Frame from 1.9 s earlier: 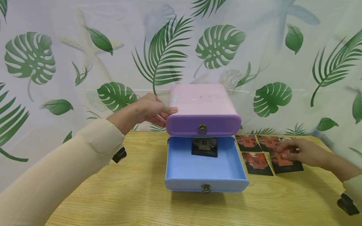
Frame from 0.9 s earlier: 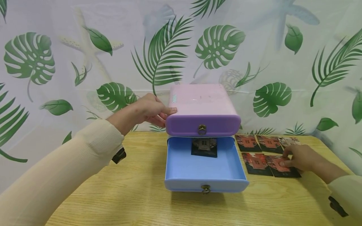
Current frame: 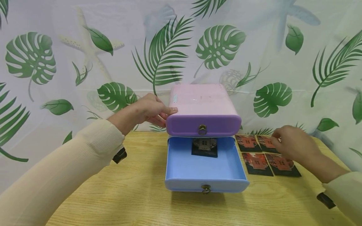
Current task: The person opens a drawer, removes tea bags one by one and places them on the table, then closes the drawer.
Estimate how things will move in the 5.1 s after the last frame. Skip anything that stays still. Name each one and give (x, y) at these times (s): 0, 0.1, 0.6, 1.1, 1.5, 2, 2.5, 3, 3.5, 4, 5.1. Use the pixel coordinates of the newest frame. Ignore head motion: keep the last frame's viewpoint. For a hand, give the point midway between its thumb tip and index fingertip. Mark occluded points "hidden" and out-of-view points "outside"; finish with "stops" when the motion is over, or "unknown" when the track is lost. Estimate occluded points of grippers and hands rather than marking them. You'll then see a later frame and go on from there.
beige and black tea bag: (204, 147) (204, 147) (204, 147) (204, 147) (202, 147) (202, 148) (207, 152) (212, 156) (224, 157) (237, 153) (282, 140)
right hand: (269, 138) (265, 138) (242, 142) (219, 157) (208, 152) (205, 148) (210, 150) (219, 152) (234, 151) (242, 151) (276, 140)

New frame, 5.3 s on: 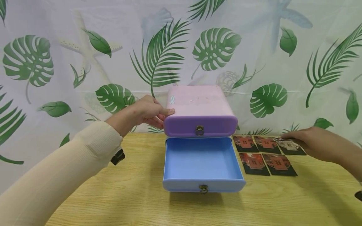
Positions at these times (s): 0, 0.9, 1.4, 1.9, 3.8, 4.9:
beige and black tea bag: (287, 139) (303, 161) (308, 170) (307, 170) (308, 165) (308, 165)
right hand: (283, 139) (300, 158) (296, 165) (291, 161) (244, 163) (242, 178)

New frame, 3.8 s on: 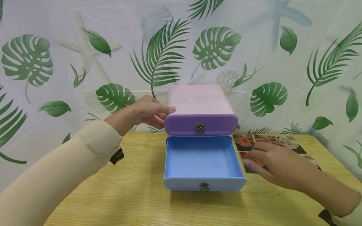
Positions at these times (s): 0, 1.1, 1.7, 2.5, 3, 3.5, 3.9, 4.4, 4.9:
blue plastic drawer: (204, 168) (204, 168) (204, 165) (204, 160) (203, 158) (203, 152) (202, 149) (201, 147) (200, 145)
left hand: (177, 113) (175, 129) (176, 133) stops
right hand: (244, 162) (242, 178) (241, 171) (241, 165) (239, 162) (240, 155) (237, 149) (235, 145) (234, 142)

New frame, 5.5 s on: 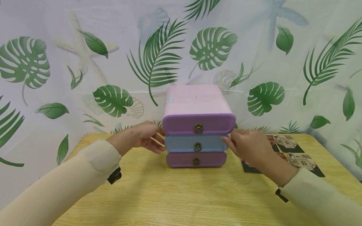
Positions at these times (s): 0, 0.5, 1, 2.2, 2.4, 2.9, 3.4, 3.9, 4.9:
blue plastic drawer: (197, 143) (188, 145) (188, 145) (188, 145) (188, 145) (188, 145) (188, 145) (188, 145) hidden
purple plastic drawer: (199, 124) (199, 124) (199, 124) (199, 126) (199, 126) (199, 129) (200, 134) (201, 140) (202, 149)
left hand: (173, 133) (170, 127) (177, 112) (179, 114) stops
right hand: (232, 141) (223, 143) (207, 134) (201, 134) (201, 135) (202, 138) (203, 143) (205, 150) (207, 160)

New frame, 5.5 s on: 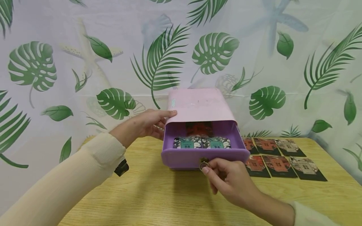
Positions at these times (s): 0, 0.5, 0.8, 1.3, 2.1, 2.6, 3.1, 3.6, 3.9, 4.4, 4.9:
purple plastic drawer: (205, 158) (204, 159) (205, 162) (206, 169) (206, 177) stops
teal floral tea bag: (216, 143) (216, 143) (216, 143) (216, 143) (216, 143) (216, 143) (216, 143) (217, 161) (217, 159) (220, 158) (222, 150)
right hand: (209, 168) (209, 170) (209, 173) (210, 179) (210, 187) (212, 190) (221, 163) (216, 156) (216, 157) (217, 154) (218, 139)

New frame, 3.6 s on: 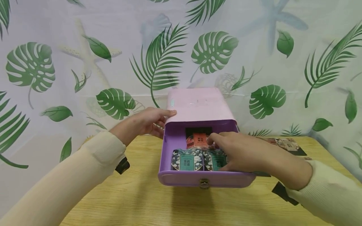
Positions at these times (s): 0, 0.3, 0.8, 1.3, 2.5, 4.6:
teal floral tea bag: (215, 161) (216, 159) (219, 158) (221, 150) (240, 129) (267, 194)
right hand: (216, 156) (216, 157) (216, 154) (217, 139) (243, 117) (254, 176)

